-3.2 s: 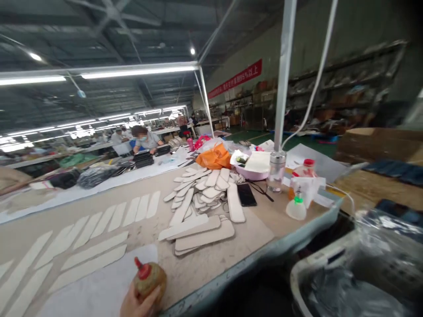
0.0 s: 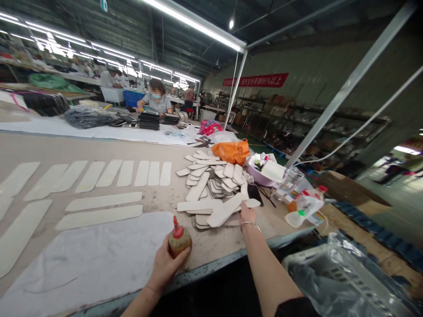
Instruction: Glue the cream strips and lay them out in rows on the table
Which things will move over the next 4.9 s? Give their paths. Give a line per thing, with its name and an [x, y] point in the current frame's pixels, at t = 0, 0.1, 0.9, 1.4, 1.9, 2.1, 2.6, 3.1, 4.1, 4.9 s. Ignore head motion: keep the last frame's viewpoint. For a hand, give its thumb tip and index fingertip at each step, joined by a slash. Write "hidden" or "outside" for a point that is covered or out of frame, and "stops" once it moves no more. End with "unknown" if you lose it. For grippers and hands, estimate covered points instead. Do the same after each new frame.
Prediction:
glue bottle with red nozzle: [180, 241] [179, 241] [182, 244] [232, 222] [252, 220] [250, 220] [195, 250] [151, 276] [199, 240] [150, 277]
cream strip: [197, 205] [197, 205] [197, 205] [197, 205] [204, 202] [201, 201] [153, 248] [157, 247] [150, 253] [158, 245]
left hand: [187, 248]/[179, 234] [187, 247]/[179, 233] [182, 247]/[180, 232] [200, 231]/[198, 223] [213, 208]/[212, 209] [198, 204]/[199, 202] [109, 290]/[122, 279] [103, 299]/[119, 285] [108, 295]/[122, 284] [107, 296]/[116, 290]

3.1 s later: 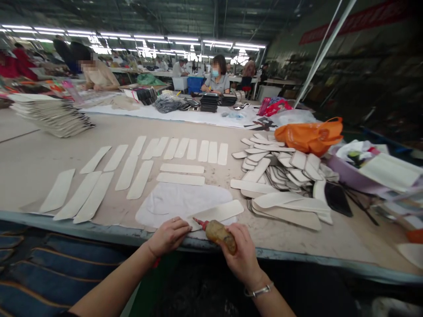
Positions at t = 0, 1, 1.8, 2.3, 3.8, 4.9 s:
glue bottle with red nozzle: [219, 234] [261, 223] [218, 235] [243, 237] [266, 221] [265, 232]
cream strip: [215, 214] [212, 217] [216, 213] [214, 215] [213, 214] [166, 213]
left hand: [185, 234]/[194, 230] [188, 233]/[195, 230] [187, 233]/[192, 232] [188, 233]/[193, 230] [188, 231]/[193, 230] [124, 226]/[131, 227]
right hand: [223, 241]/[226, 229] [262, 227]/[267, 219] [220, 240]/[223, 228] [247, 242]/[250, 231] [268, 224]/[274, 217] [265, 237]/[274, 225]

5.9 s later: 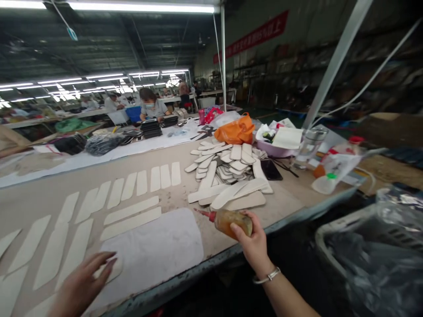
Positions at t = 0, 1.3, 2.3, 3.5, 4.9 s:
glue bottle with red nozzle: [231, 222] [189, 258] [219, 228] [178, 271] [219, 229]
cream strip: [83, 285] [75, 293] stops
cream strip: [228, 195] [181, 240] stops
left hand: [131, 256]/[131, 249] [150, 285]/[157, 276] stops
right hand: [235, 224]/[242, 214] [193, 264]/[194, 249] [220, 231]/[221, 221] [183, 275]/[180, 261] [221, 233]/[222, 222]

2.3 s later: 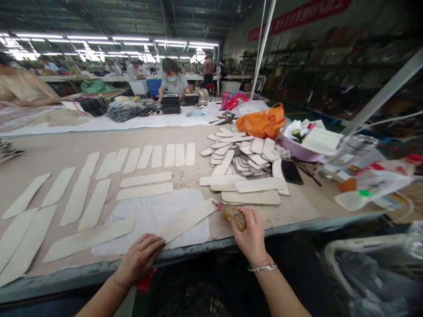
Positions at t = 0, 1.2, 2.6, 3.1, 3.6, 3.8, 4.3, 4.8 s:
glue bottle with red nozzle: [233, 216] [188, 244] [232, 217] [227, 221] [230, 222] [230, 221] [233, 218] [256, 213]
cream strip: [189, 221] [189, 218] [190, 220] [188, 221] [161, 208] [150, 205] [142, 206] [142, 207]
left hand: [158, 248]/[165, 243] [159, 248]/[165, 244] [159, 248]/[166, 243] [157, 247]/[164, 244] [122, 212]/[129, 215] [110, 214]/[116, 219] [117, 203]/[113, 207] [206, 186]/[205, 185]
right hand: [232, 219]/[236, 210] [192, 249]/[191, 236] [233, 221]/[236, 211] [228, 225]/[234, 215] [229, 224]/[237, 215] [230, 222]/[237, 214] [235, 220]/[243, 212] [257, 216]/[267, 208]

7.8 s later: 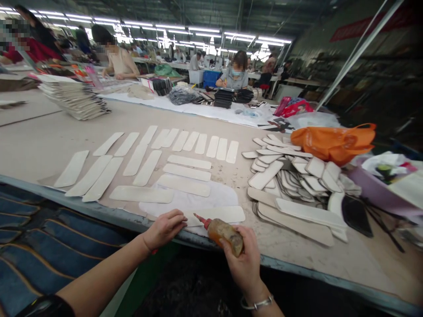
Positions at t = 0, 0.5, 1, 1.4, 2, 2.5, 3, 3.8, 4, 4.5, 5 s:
glue bottle with red nozzle: [224, 235] [212, 232] [233, 240] [272, 241] [245, 234] [268, 235] [294, 242] [340, 266] [333, 264] [368, 273] outside
cream strip: [215, 215] [213, 215] [212, 215] [213, 215] [213, 213] [210, 212] [213, 194] [243, 180] [238, 181] [246, 178] [239, 179]
left hand: [183, 224]/[187, 221] [176, 223]/[182, 222] [180, 224]/[183, 223] [184, 223]/[183, 224] [185, 224]/[184, 227] [185, 223]/[184, 227] [192, 190]/[193, 188] [232, 186]/[228, 186] [231, 193]/[227, 194] [250, 191]/[246, 191] [292, 210]/[288, 209]
right hand: [227, 239]/[234, 230] [216, 236]/[220, 227] [236, 244]/[241, 235] [271, 243]/[283, 237] [246, 238]/[252, 230] [269, 239]/[278, 233] [297, 245]/[309, 241] [346, 268]/[351, 259] [347, 271]/[353, 262] [378, 280]/[392, 277] outside

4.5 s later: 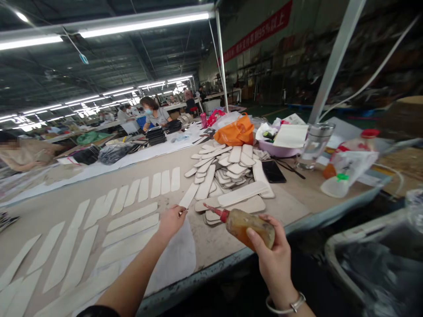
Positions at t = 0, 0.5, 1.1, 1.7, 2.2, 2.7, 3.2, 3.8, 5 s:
glue bottle with red nozzle: [249, 228] [281, 218] [260, 221] [186, 266] [167, 278] [208, 246] [189, 261] [192, 257] [170, 286]
cream strip: [242, 194] [243, 194] [238, 192] [182, 252] [180, 250] [176, 256] [178, 255] [175, 255] [178, 251]
left hand: [185, 212]/[185, 212] [225, 203]/[224, 204] [214, 196]/[215, 199] [147, 293]/[152, 286] [148, 294]/[152, 288] [147, 293]/[153, 286] [146, 294]/[152, 286] stops
right hand: [251, 230]/[262, 219] [287, 218]/[298, 214] [264, 221]/[275, 214] [189, 269]/[193, 253] [172, 280]/[171, 267] [210, 249]/[212, 238] [192, 263]/[192, 251] [194, 259]/[196, 246] [177, 287]/[174, 273]

